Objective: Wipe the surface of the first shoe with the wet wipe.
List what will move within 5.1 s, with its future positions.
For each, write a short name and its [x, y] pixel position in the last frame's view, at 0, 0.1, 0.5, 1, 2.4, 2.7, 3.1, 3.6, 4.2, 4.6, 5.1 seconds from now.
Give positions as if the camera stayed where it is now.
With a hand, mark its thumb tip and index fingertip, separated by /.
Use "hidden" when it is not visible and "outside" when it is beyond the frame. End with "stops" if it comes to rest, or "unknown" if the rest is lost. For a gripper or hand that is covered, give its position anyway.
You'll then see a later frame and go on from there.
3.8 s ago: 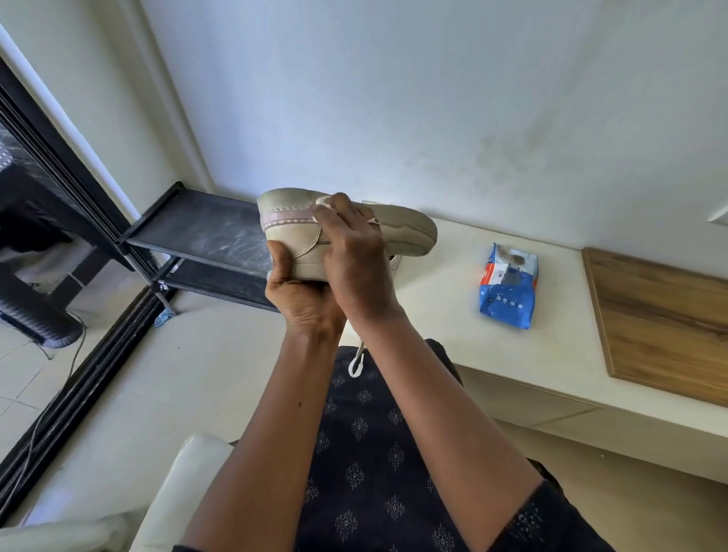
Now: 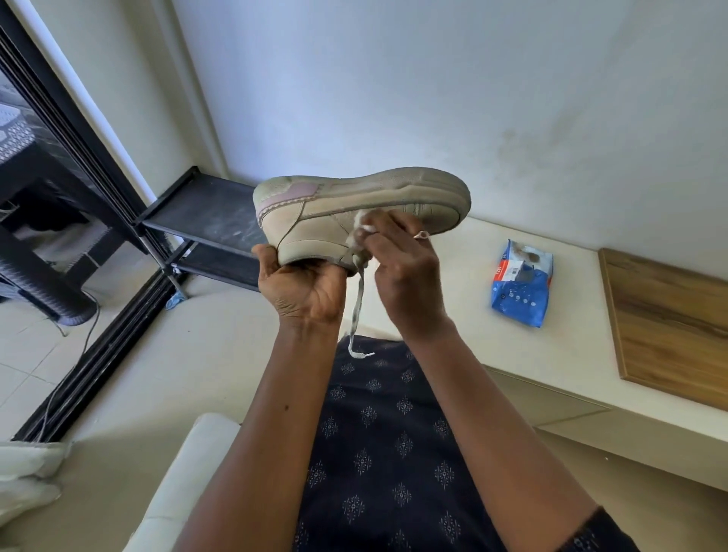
beige lace-up sneaker: hidden [351, 217] [354, 220] [359, 221] [346, 242] [355, 242] [357, 245] [362, 242] [364, 240] [346, 237] [372, 227]
white wet wipe: hidden [392, 208] [448, 197] [453, 200] [360, 215] [378, 208] [402, 199] [392, 198] [433, 185] [358, 233] [431, 178]

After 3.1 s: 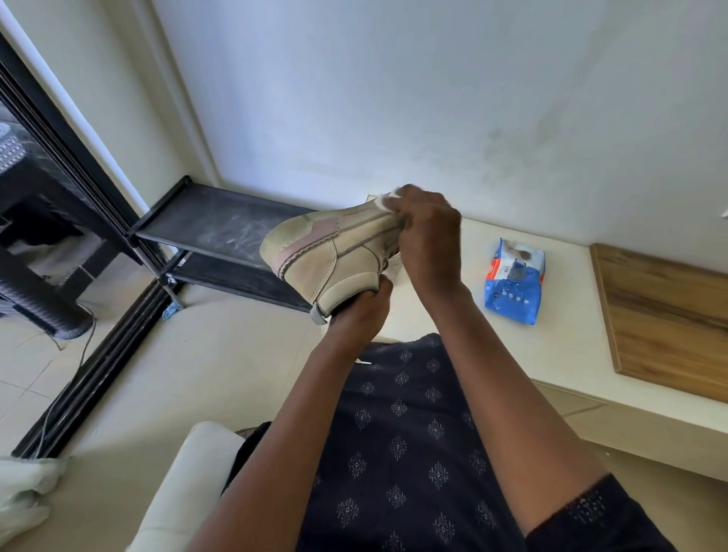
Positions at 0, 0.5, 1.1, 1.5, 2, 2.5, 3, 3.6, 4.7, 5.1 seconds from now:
beige lace-up sneaker: [345, 248] [349, 246] [349, 243] [331, 241] [354, 231] [375, 214] [365, 230] [392, 222] [379, 240] [378, 227]
white wet wipe: [387, 201] [376, 201] [417, 186] [341, 237] [414, 181] [325, 249] [401, 185] [323, 253] [382, 241] [391, 226]
left hand: [382, 270]/[386, 273] [387, 264]/[381, 264] [400, 256]/[403, 273] [369, 250]/[389, 260] [312, 253]/[382, 229] [278, 239]/[376, 222] [278, 245]/[380, 232] [278, 233]/[388, 236] [284, 247]/[385, 229] [289, 232]/[376, 223]
right hand: [401, 217]/[379, 202] [395, 209]/[372, 200] [430, 203]/[415, 180] [341, 238]/[345, 233] [433, 193]/[414, 177] [352, 252]/[327, 249] [419, 183]/[401, 182] [359, 246]/[333, 255] [394, 244]/[383, 246] [413, 243]/[387, 225]

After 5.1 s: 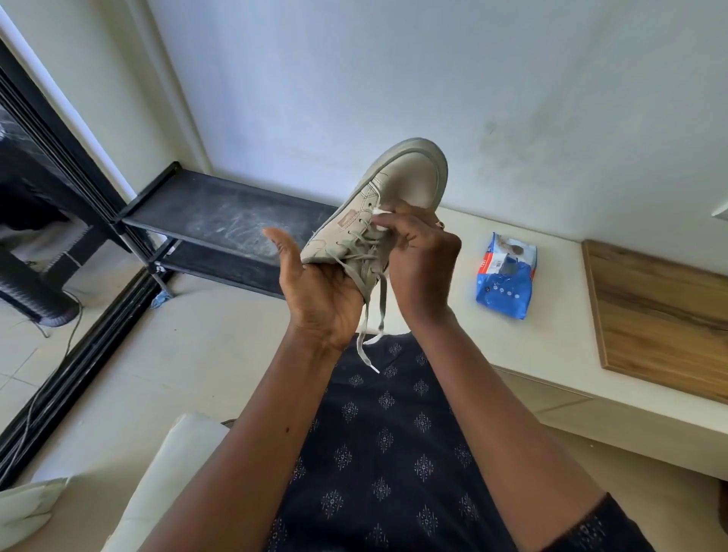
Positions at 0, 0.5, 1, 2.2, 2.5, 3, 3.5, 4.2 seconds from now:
beige lace-up sneaker: [366, 219] [369, 229] [366, 223] [362, 228] [364, 238] [345, 241] [334, 247] [328, 242]
white wet wipe: [380, 217] [387, 219] [347, 261] [363, 248] [384, 206] [335, 264] [409, 202] [432, 200]
left hand: [273, 222]/[365, 214] [301, 232]/[369, 230] [290, 236]/[362, 235] [289, 234]/[361, 236] [267, 233]/[374, 227] [279, 244]/[378, 265] [340, 267]/[374, 288] [316, 263]/[367, 257]
right hand: [401, 236]/[376, 216] [394, 233]/[380, 231] [358, 271]/[344, 268] [365, 256]/[364, 252] [404, 209]/[394, 193] [350, 259]/[333, 252] [425, 209]/[406, 196] [439, 205]/[426, 196]

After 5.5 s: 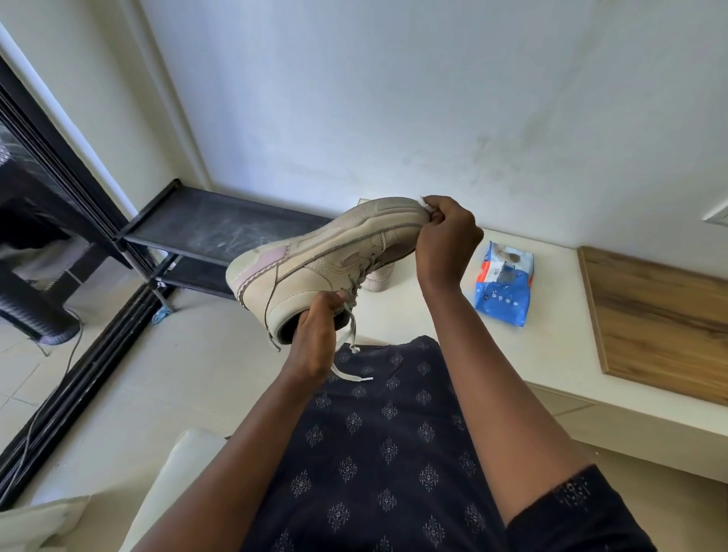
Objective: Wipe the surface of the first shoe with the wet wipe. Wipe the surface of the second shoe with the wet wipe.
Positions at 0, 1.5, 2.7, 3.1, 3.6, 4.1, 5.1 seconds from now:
beige lace-up sneaker: [324, 262] [369, 273] [377, 284] [378, 286] [387, 270] [401, 264] [436, 242]
white wet wipe: [427, 206] [423, 210] [386, 238] [386, 240] [409, 241] [432, 252] [460, 265]
left hand: [335, 301]/[356, 315] [331, 285]/[342, 279] [354, 285]/[378, 273] [355, 293]/[387, 283] [362, 277]/[382, 262] [381, 268]/[398, 258] [427, 238]/[437, 237]
right hand: [450, 221]/[433, 194] [430, 228]/[416, 209] [402, 250]/[391, 243] [400, 263]/[389, 251] [415, 252]/[408, 250] [446, 255]/[433, 249] [454, 270]/[463, 260]

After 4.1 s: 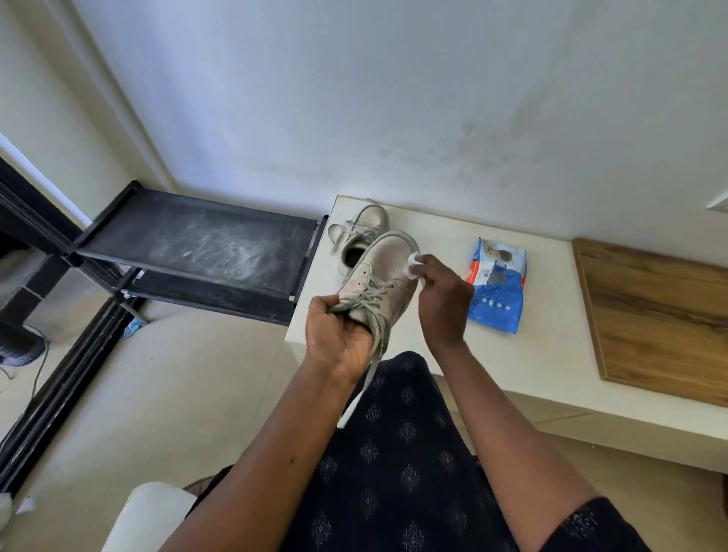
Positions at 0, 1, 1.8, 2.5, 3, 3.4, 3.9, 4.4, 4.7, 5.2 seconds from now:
beige lace-up sneaker: [375, 285] [424, 238] [419, 255] stops
beige lace-up sneaker: [361, 233] [361, 233] [375, 232] [373, 239] [376, 241] [345, 239] [322, 248] [309, 247] [301, 249] [317, 242]
white wet wipe: [412, 266] [446, 270] [447, 264] [418, 255] [420, 257] [382, 252] [323, 260] [289, 276] [301, 282] [303, 249]
left hand: [350, 295]/[371, 279] [410, 240]/[420, 239] [361, 242]/[364, 235] [371, 229]/[375, 229] [376, 244]/[372, 240] [333, 240]/[351, 242] [303, 247]/[342, 250] [275, 248]/[337, 254] [266, 241]/[329, 244] [280, 246]/[337, 248]
right hand: [428, 270]/[412, 263] [441, 276]/[450, 265] [444, 271]/[453, 257] [416, 263]/[424, 250] [417, 265]/[425, 251] [381, 263]/[379, 242] [332, 266]/[319, 248] [301, 289]/[285, 271] [315, 290]/[302, 276] [295, 263]/[298, 255]

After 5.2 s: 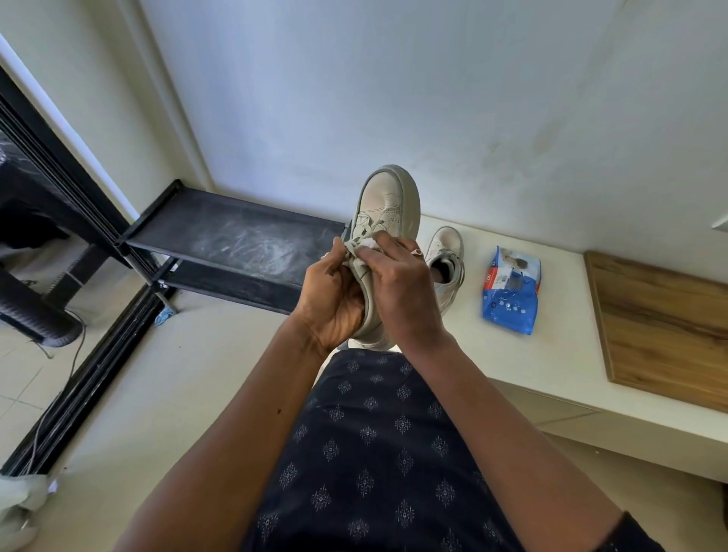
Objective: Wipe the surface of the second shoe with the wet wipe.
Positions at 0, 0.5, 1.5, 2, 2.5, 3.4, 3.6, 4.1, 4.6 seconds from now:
beige lace-up sneaker: [380, 239] [380, 260] [389, 257] [389, 266] [388, 268] [371, 273] [370, 274] [370, 275] [376, 276]
white wet wipe: [366, 245] [398, 255] [388, 259] [385, 262] [398, 236] [374, 253] [376, 249] [378, 240] hidden
left hand: [341, 242]/[385, 246] [340, 246]/[385, 249] [334, 236]/[402, 253] [329, 242]/[398, 257] [331, 239]/[397, 257] [308, 244]/[380, 258] [305, 246]/[380, 260] [304, 242]/[384, 259] [318, 243]/[392, 261]
right hand: [362, 255]/[358, 250] [410, 256]/[404, 220] [402, 269]/[387, 243] [395, 268]/[396, 231] [405, 248]/[403, 223] [390, 261]/[374, 247] [386, 268]/[366, 257] [390, 253]/[377, 240] [398, 247]/[389, 230]

